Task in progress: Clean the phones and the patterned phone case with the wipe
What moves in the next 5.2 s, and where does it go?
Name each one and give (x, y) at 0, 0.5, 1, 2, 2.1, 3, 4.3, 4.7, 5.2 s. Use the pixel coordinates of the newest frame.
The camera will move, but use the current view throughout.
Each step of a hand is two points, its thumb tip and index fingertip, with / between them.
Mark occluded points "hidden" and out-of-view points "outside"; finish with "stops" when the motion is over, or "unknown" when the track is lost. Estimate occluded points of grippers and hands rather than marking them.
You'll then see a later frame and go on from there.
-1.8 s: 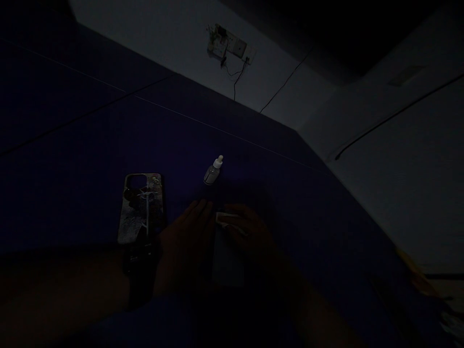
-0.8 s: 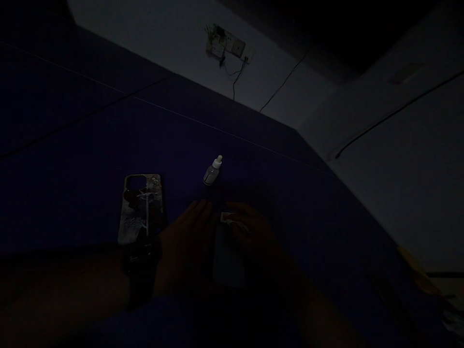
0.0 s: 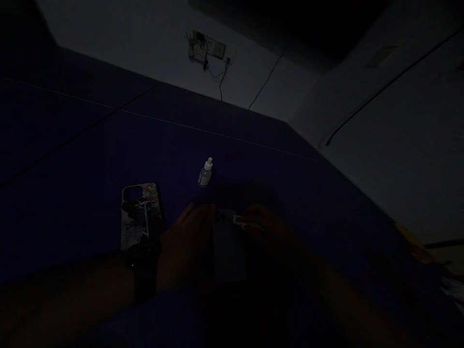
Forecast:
small white folded wipe: (240, 221) (233, 244) (235, 223) (232, 232) (238, 227) (225, 236) (230, 241) (229, 235) (221, 235)
right hand: (245, 226)/(234, 220) (243, 247)/(228, 240) (246, 237)/(231, 228) (244, 241)/(230, 233) (246, 237)/(232, 230) (233, 244)/(220, 236) (234, 247)/(221, 242) (233, 244)/(221, 237) (232, 244)/(217, 235)

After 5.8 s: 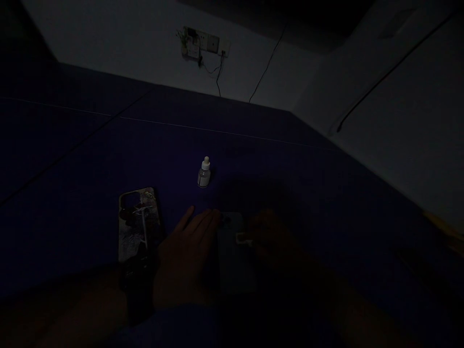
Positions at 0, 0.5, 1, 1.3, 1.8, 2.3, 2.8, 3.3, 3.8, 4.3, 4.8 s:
small white folded wipe: (242, 239) (245, 233) (237, 236) (239, 230) (240, 242) (244, 233) (244, 238) (241, 227) (246, 221) (235, 226) (232, 239)
right hand: (250, 243)/(236, 240) (253, 240)/(237, 236) (252, 240)/(235, 234) (252, 236)/(236, 232) (252, 243)/(236, 241) (254, 237)/(238, 235) (254, 240)/(237, 236) (254, 236)/(236, 230) (256, 225)/(242, 220) (249, 233)/(233, 226) (241, 247)/(225, 243)

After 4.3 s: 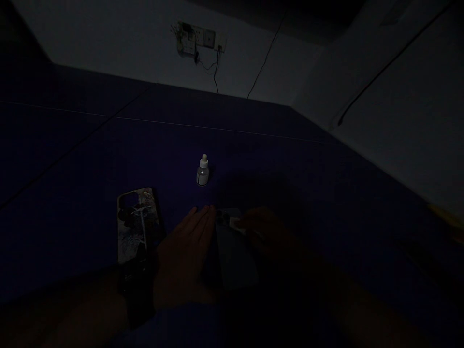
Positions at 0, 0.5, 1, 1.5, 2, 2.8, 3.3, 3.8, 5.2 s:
small white folded wipe: (236, 224) (233, 237) (227, 231) (227, 247) (242, 240) (242, 238) (241, 227) (232, 234) (242, 246)
right hand: (250, 231)/(234, 224) (243, 245)/(226, 241) (238, 245)/(222, 233) (239, 250)/(223, 245) (252, 243)/(237, 240) (253, 240)/(237, 238) (253, 232)/(237, 231) (243, 243)/(226, 236) (258, 257)/(238, 250)

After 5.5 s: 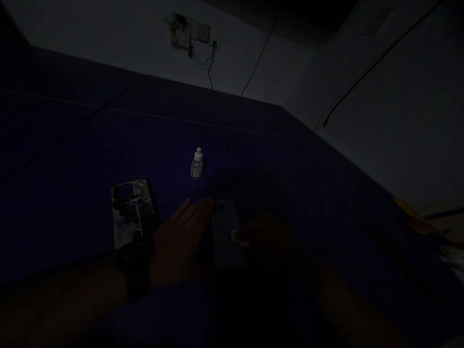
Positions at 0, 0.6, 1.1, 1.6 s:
small white folded wipe: (238, 237) (238, 247) (238, 232) (225, 237)
right hand: (250, 246)/(234, 241) (250, 250)/(233, 248) (251, 241)/(234, 239) (239, 244)/(222, 238)

